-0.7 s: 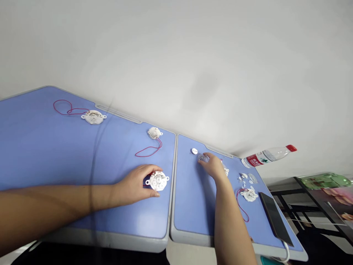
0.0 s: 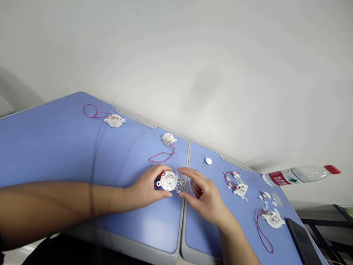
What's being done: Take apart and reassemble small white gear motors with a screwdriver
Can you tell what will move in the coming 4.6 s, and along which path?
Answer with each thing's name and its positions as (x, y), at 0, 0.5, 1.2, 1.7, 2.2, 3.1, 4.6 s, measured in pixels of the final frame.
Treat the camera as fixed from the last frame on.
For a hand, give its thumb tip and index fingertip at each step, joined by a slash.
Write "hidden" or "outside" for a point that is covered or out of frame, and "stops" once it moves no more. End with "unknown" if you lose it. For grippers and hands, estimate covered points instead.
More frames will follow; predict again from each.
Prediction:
clear plastic motor cover: (183, 183) (176, 185) (170, 184) (166, 183) (168, 182) (166, 181) (179, 180)
small screwdriver with clear and red handle: (196, 190) (193, 191) (187, 194) (186, 196) hidden hidden (195, 199)
left hand: (169, 194)/(171, 172) (170, 197)/(171, 174) (170, 199)/(171, 179) (171, 200)/(171, 180) (172, 196)/(172, 179) (170, 189)/(170, 179) (172, 192)/(175, 168)
right hand: (182, 192)/(178, 171) (182, 195)/(174, 173) (177, 194)/(165, 177) (177, 194)/(165, 180) (179, 191)/(165, 182) (178, 189)/(164, 182) (177, 181)/(180, 179)

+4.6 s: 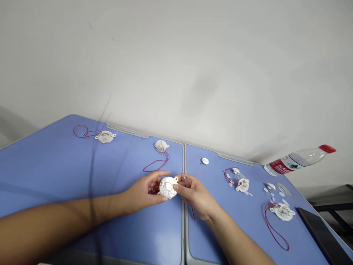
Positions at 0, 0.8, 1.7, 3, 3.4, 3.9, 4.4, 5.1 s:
small screwdriver with clear and red handle: (191, 204) (190, 205) hidden (213, 163) (211, 163) (210, 164) (200, 177) (196, 182)
left hand: (168, 201)/(170, 175) (166, 202)/(170, 181) (169, 200)/(171, 179) (168, 202)/(172, 182) stops
right hand: (170, 188)/(174, 186) (168, 190)/(171, 186) (210, 161)/(205, 157) (212, 155)/(214, 164) (209, 156)/(211, 164) (211, 156)/(210, 165) (204, 170)/(200, 178) (197, 178)/(198, 187)

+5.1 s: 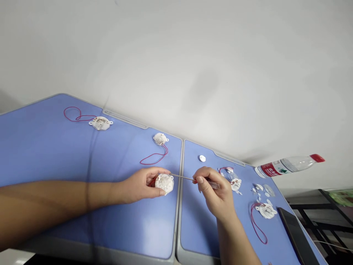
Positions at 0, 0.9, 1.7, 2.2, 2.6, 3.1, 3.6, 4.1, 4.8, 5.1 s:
small screwdriver with clear and red handle: (195, 180) (195, 183) (198, 173) (204, 172) (193, 173) (192, 169) (189, 169) (190, 168) (191, 166) (191, 166)
right hand: (197, 176)/(197, 185) (197, 180)/(197, 187) (199, 176)/(193, 174) (203, 173)/(204, 149) (198, 171)/(192, 162) (197, 167)/(193, 160) (195, 166)/(192, 161) (195, 166)/(191, 161) (198, 163)/(192, 155) (200, 162)/(193, 154)

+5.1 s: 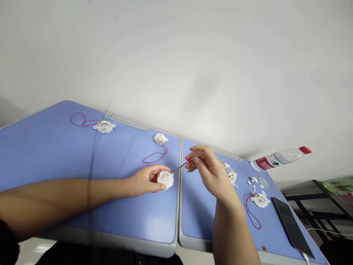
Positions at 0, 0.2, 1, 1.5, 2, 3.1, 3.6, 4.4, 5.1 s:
small screwdriver with clear and red handle: (189, 161) (187, 163) (185, 164) stops
right hand: (196, 158)/(190, 151) (194, 162)/(187, 156) (185, 162)/(184, 161) (187, 163)/(186, 166) (190, 161)/(185, 159) (191, 162)/(184, 156) (187, 164)/(182, 152) (184, 164)/(181, 164) (185, 162)/(185, 162)

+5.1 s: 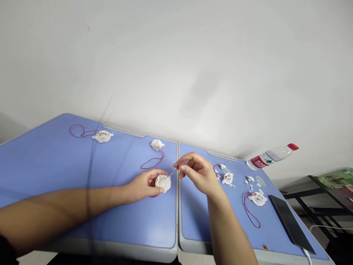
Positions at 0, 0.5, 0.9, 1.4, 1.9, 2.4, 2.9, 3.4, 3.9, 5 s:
small screwdriver with clear and red handle: (178, 168) (179, 169) (179, 169) (206, 158) (205, 158) (204, 158) (200, 160) (190, 174) (187, 177) (185, 178)
right hand: (180, 166)/(180, 165) (176, 166)/(184, 167) (174, 165)/(184, 166) (205, 153)/(210, 156) (204, 154)/(207, 156) (204, 154)/(207, 156) (201, 157)/(205, 160) (193, 172)/(195, 173) (190, 175)/(192, 176) (187, 177)/(189, 179)

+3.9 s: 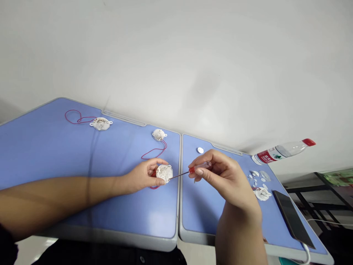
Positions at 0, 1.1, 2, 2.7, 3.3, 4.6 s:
small screwdriver with clear and red handle: (192, 170) (190, 172) (189, 172) (185, 173) (182, 172) (180, 171)
right hand: (195, 169)/(197, 170) (192, 171)/(193, 173) (192, 171)/(193, 172) (188, 173)/(184, 169) (183, 172)/(180, 170) (182, 175)/(178, 171)

